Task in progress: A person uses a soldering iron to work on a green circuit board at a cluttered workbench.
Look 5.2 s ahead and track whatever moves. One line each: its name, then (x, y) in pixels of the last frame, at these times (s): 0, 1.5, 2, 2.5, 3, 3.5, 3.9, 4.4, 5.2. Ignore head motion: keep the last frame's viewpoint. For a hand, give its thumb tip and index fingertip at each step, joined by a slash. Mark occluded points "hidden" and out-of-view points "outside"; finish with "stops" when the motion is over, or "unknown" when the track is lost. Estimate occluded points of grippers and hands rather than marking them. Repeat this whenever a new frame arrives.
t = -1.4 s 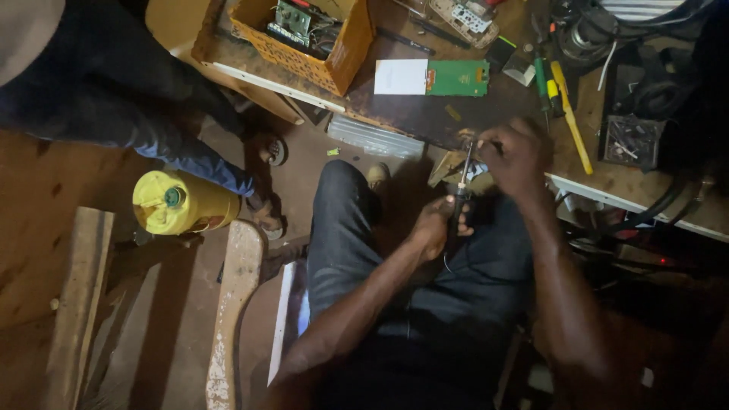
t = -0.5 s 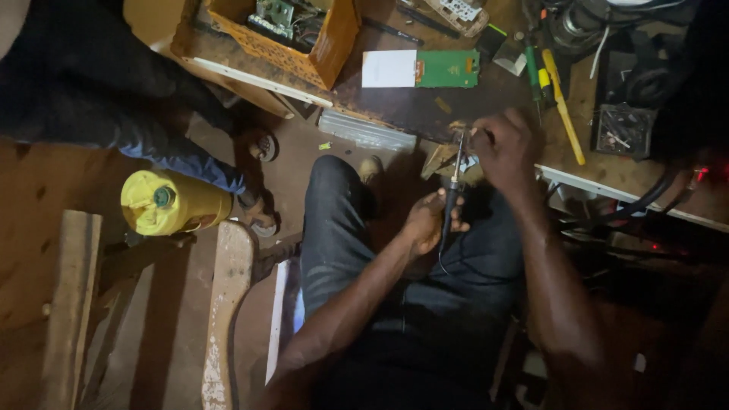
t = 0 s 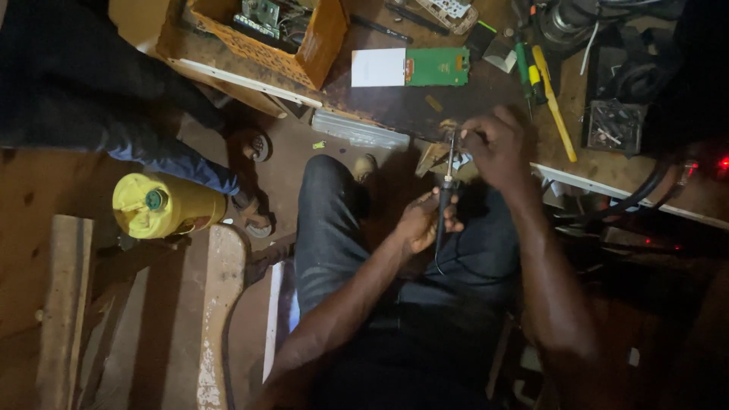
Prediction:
black-handled soldering iron: (447, 187) (445, 187) (445, 179) (407, 92) (478, 116) (532, 81) (532, 89) (485, 115) (486, 117)
green circuit board with white screen: (410, 67) (410, 67) (410, 67) (410, 67) (410, 67) (417, 72) (428, 89) (423, 89) (418, 88)
left hand: (440, 188)/(455, 197) (437, 190)/(449, 195) (444, 183)/(440, 185) (422, 97)/(406, 112) (472, 120)/(458, 127) (433, 84)/(438, 46) (450, 106)/(450, 62) (394, 131)/(394, 113) (380, 114)/(371, 86)
right hand: (467, 131)/(464, 129) (473, 122)/(472, 119) (498, 115)/(495, 104) (402, 203)/(403, 213) (485, 158)/(504, 122) (528, 111)/(534, 87) (523, 105)/(530, 82) (479, 132)/(492, 112) (482, 128)/(493, 107)

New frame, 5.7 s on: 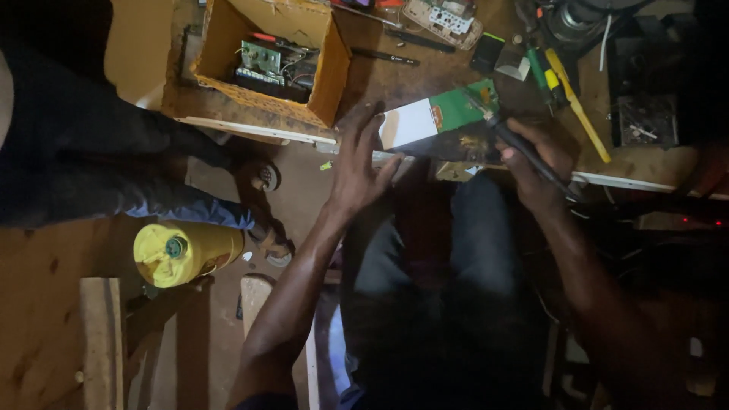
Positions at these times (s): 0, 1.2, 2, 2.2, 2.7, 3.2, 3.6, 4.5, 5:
black-handled soldering iron: (508, 134) (522, 122) (555, 118) (580, 115) (556, 116) (518, 128) (526, 127) (508, 140) (509, 155)
green circuit board with white screen: (436, 114) (426, 126) (425, 129) (425, 125) (432, 115) (438, 113) (442, 110) (436, 113) (437, 116)
left hand: (401, 152)/(383, 115) (387, 152)/(370, 112) (385, 152)/(372, 115) (385, 150)/(373, 114) (405, 154)/(388, 106) (436, 142)/(418, 92) (448, 133)/(439, 93) (430, 160)/(405, 113) (435, 172)/(410, 121)
right hand: (509, 148)/(513, 124) (530, 128)/(525, 111) (586, 145)/(563, 108) (603, 127)/(584, 112) (566, 147)/(569, 113) (525, 148)/(522, 116) (536, 150)/(533, 118) (512, 159)/(511, 136) (504, 169)/(515, 151)

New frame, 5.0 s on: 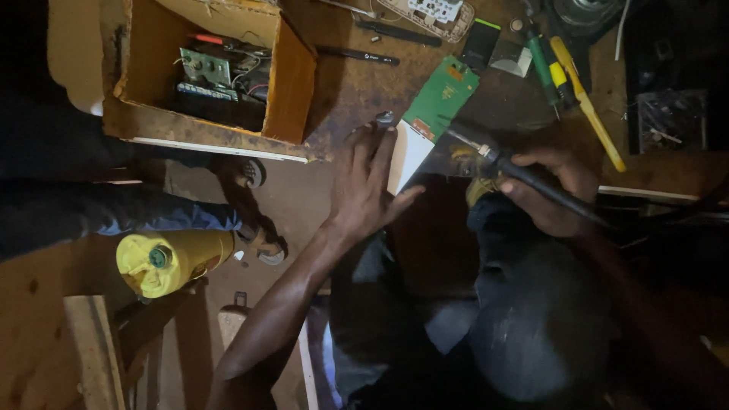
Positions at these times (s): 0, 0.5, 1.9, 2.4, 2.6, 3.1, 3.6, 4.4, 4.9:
black-handled soldering iron: (509, 166) (497, 170) stops
left hand: (424, 187)/(392, 132) (421, 182)/(391, 134) (416, 178)/(389, 135) (416, 177)/(390, 136) (417, 178)/(391, 136) (416, 177)/(390, 136) (415, 177)/(389, 137) (415, 177)/(390, 136) (411, 173)/(387, 135)
right hand: (504, 184)/(516, 162) (497, 188)/(502, 161) (491, 190)/(497, 162) (490, 191)/(497, 163) (492, 192)/(498, 162) (495, 191)/(498, 164) (491, 190)/(495, 163) (491, 186)/(497, 161) (492, 183)/(499, 159)

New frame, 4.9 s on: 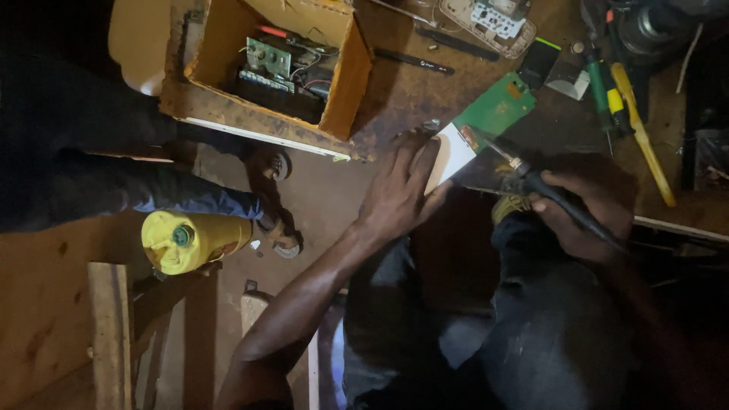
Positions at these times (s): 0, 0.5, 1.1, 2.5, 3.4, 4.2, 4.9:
left hand: (452, 181)/(435, 141) (457, 203)/(413, 139) (454, 182)/(433, 140) (452, 186)/(417, 146) (454, 180)/(433, 137) stops

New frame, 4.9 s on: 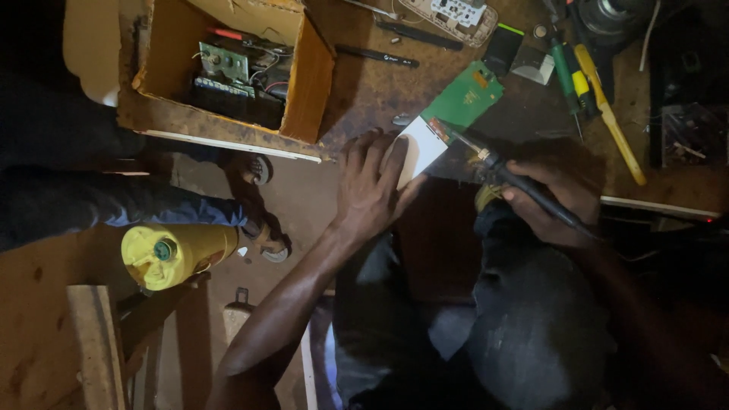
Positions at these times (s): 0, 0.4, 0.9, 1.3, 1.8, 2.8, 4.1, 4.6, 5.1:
black-handled soldering iron: (508, 174) (507, 174) (527, 160) (519, 157) (514, 163) (525, 163) (526, 158) (511, 171) (504, 179)
left hand: (426, 175)/(403, 141) (425, 175)/(402, 140) (434, 191)/(390, 135) (434, 179)/(400, 138) (434, 176)/(403, 139) (436, 175)/(401, 131) (435, 176)/(400, 131) (427, 175)/(400, 129) (423, 175)/(399, 133)
right hand: (508, 196)/(509, 167) (507, 194)/(509, 167) (533, 177)/(533, 155) (525, 176)/(525, 152) (519, 180)/(520, 155) (535, 172)/(530, 151) (531, 174)/(530, 151) (514, 190)/(520, 168) (505, 198)/(513, 180)

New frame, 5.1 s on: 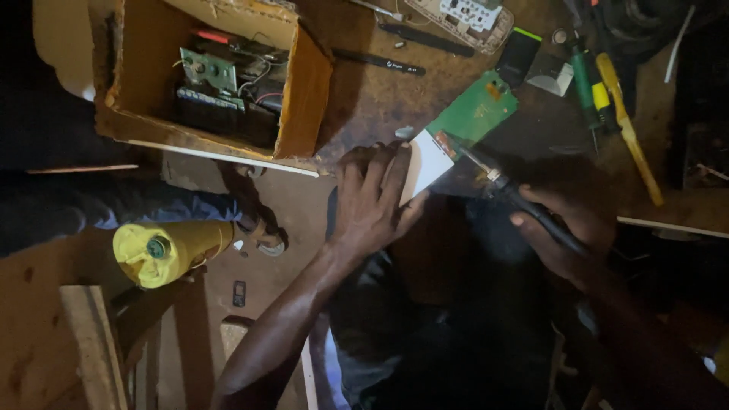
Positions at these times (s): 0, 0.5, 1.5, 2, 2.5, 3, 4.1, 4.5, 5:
black-handled soldering iron: (514, 195) (513, 195) (511, 194) (508, 199) (506, 199) (534, 201) (600, 175) (595, 178) (597, 181)
left hand: (428, 190)/(403, 148) (429, 190)/(405, 151) (427, 190)/(404, 155) (428, 192)/(405, 157) (429, 194)/(405, 158) (431, 192)/(413, 154) (437, 83)/(426, 46) (447, 62)/(448, 46) (467, 52)/(449, 41)
right hand: (514, 215)/(523, 196) (513, 216)/(522, 192) (511, 216)/(520, 193) (506, 220)/(515, 199) (503, 220)/(511, 200) (542, 222)/(553, 193) (607, 202)/(612, 171) (601, 205)/(608, 176) (607, 207)/(614, 175)

